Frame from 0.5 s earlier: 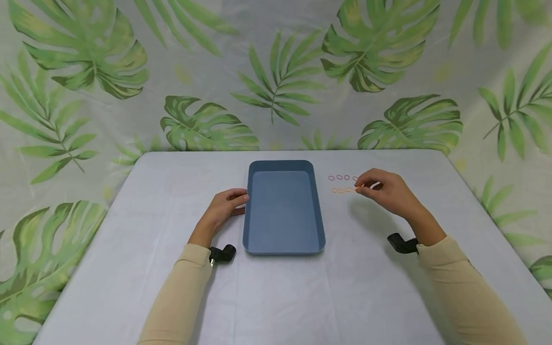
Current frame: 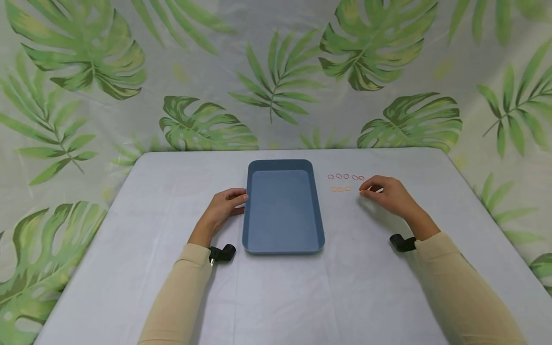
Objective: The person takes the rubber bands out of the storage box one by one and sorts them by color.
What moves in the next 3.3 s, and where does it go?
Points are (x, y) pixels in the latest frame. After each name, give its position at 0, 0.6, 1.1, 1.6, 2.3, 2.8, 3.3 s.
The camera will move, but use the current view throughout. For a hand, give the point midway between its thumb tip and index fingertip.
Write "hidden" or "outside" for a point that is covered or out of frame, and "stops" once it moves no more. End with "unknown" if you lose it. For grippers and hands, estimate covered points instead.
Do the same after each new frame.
right hand: (363, 192) (362, 189) (358, 187) (357, 187) (358, 187) (357, 180) (353, 188)

